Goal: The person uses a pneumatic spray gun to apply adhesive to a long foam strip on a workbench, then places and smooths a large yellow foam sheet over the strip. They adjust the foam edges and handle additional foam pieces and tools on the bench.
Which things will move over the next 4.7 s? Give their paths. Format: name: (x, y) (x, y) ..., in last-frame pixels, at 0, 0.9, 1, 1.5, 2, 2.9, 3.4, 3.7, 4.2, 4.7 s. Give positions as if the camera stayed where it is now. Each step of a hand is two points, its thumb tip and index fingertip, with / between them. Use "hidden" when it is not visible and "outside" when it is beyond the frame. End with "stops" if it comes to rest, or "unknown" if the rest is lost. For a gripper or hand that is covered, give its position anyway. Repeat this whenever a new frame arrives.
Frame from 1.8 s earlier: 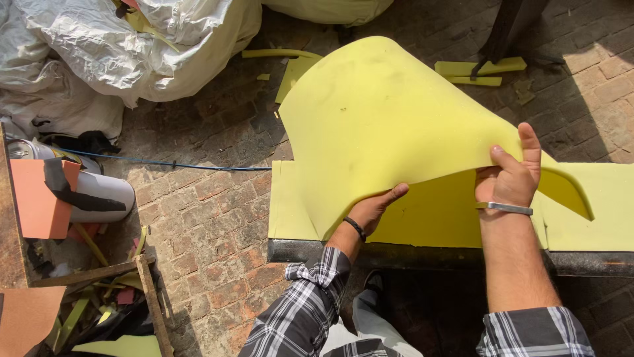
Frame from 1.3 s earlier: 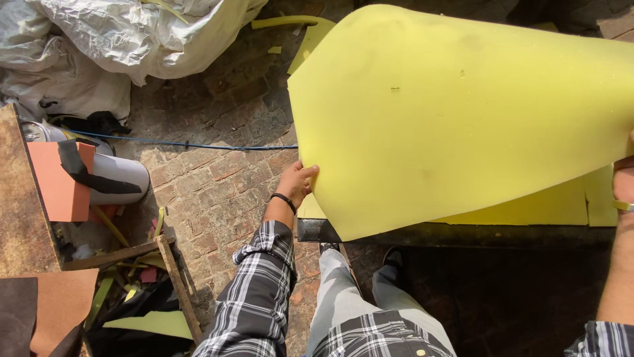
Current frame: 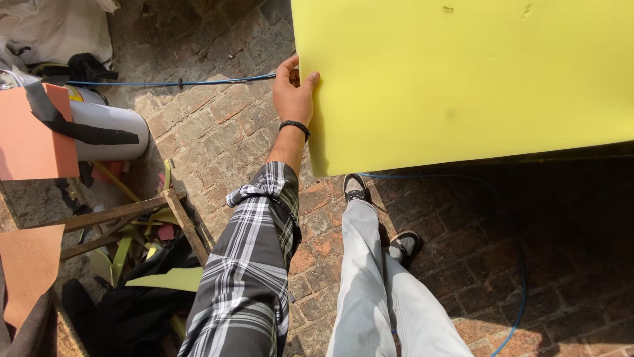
wide yellow foam sheet with smudges: (535, 45) (527, 16) (520, 6) (519, 29) (536, 29) (535, 16) outside (509, 24) (519, 14) outside
left hand: (316, 74)/(302, 60) (283, 23)/(264, 8) (269, 10)/(253, 0) (273, 3)/outside (452, 99)/(442, 53) (517, 63)/(502, 15) (540, 42)/outside (538, 67)/(514, 18) outside outside
right hand: (605, 137)/(608, 119) outside outside (600, 121)/(621, 102) (589, 110)/(612, 88) outside outside outside outside outside

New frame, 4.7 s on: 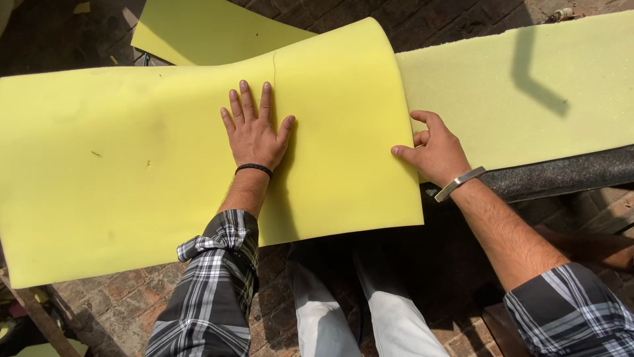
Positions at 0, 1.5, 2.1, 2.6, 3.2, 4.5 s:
wide yellow foam sheet with smudges: (213, 154) (216, 139) (193, 192) stops
left hand: (292, 122)/(267, 90) (372, 177)/(355, 143) (358, 214)/(342, 180) (248, 232)/(218, 210) (228, 258)/(195, 240) (103, 306)/(97, 297)
right hand: (398, 155)/(420, 120) (400, 173)/(421, 143) (323, 186)/(341, 141) (315, 149)/(327, 105) (256, 288)/(252, 245) (94, 244)/(97, 204)

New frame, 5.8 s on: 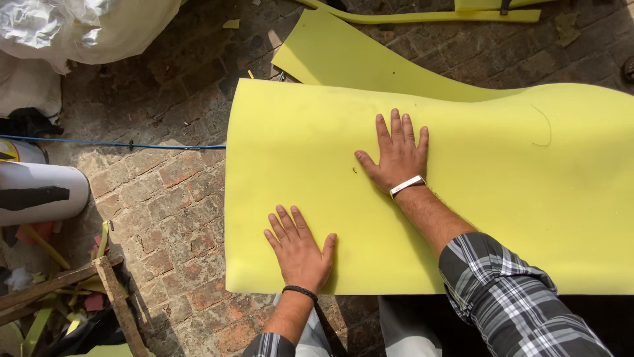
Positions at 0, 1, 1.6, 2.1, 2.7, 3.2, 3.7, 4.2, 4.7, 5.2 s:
left hand: (334, 236)/(292, 210) (404, 337)/(377, 311) outside outside outside outside outside outside outside outside
right hand: (359, 158)/(381, 122) (493, 161)/(525, 127) outside outside outside outside outside outside outside/(45, 351) outside

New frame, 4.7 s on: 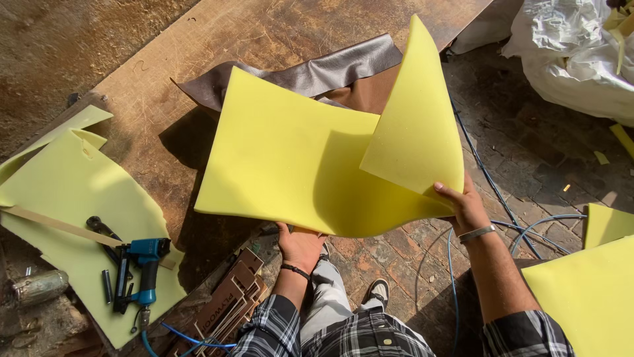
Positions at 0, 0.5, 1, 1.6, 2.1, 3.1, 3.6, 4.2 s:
narrower curled yellow foam sheet: (357, 159) (336, 125) (290, 126) (296, 138) (288, 143) (275, 152) (336, 149) (550, 258)
left hand: (278, 220)/(304, 204) (291, 182)/(294, 180) (266, 190)/(290, 204) (277, 150)/(260, 141) (282, 164)/(268, 142) (216, 191)/(191, 189) (250, 211)/(250, 211) (451, 303)/(445, 292)
right hand: (435, 185)/(450, 165) (431, 143)/(438, 115) (327, 155)/(336, 125) (332, 142)/(345, 132) (279, 152)/(300, 117) (281, 169)/(294, 148) (366, 191)/(372, 171) (616, 354)/(631, 331)

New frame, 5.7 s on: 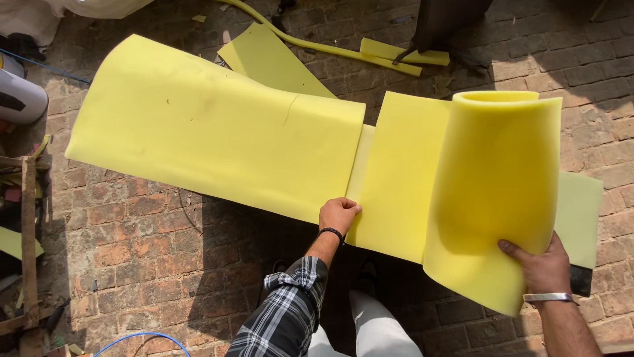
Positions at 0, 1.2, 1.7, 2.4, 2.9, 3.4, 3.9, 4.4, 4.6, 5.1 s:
narrower curled yellow foam sheet: (471, 193) (470, 176) (491, 165) (482, 141) (485, 144) (475, 147) (479, 169) (489, 166) (487, 158) (479, 150)
left hand: (359, 208)/(354, 207) (374, 195)/(370, 193) (369, 191)/(369, 171) (382, 113)/(375, 108) (384, 114)/(378, 115) (393, 122)/(386, 99) (400, 174)/(395, 145) (424, 152)/(424, 129) (423, 158)/(424, 134) (423, 171)/(424, 144)
right hand: (502, 239)/(518, 225) (541, 230)/(538, 222) (543, 224)/(540, 218) (529, 199)/(530, 196) (528, 201)/(534, 192) (512, 191)/(525, 183) (531, 186)/(531, 185) (546, 160)/(532, 163) (531, 158)/(530, 154) (523, 154)/(523, 150)

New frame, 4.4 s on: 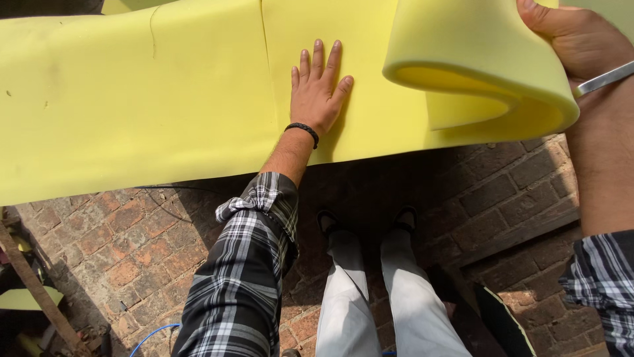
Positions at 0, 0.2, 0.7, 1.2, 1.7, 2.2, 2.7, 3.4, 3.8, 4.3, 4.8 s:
narrower curled yellow foam sheet: (436, 69) (428, 57) (413, 49) (420, 36) (391, 34) (387, 43) (344, 59) (343, 78) stops
left hand: (350, 82)/(336, 47) (355, 88)/(343, 54) (362, 105)/(348, 68) (398, 97)/(380, 85) (387, 119)/(377, 81) (390, 116)/(391, 82) (450, 108)/(436, 67) (390, 115)/(390, 78) (301, 42)/(276, 17) (277, 72)/(258, 42) (205, 78)/(169, 62)
right hand: (522, 17)/(502, 30) (497, 24)/(494, 16) (484, 21)/(482, 14) outside/(559, 4) (511, 66)/(548, 27) (513, 87)/(518, 85) (501, 94)/(503, 97) (415, 120)/(442, 83) (396, 102)/(430, 62) (411, 29)/outside (418, 3)/outside

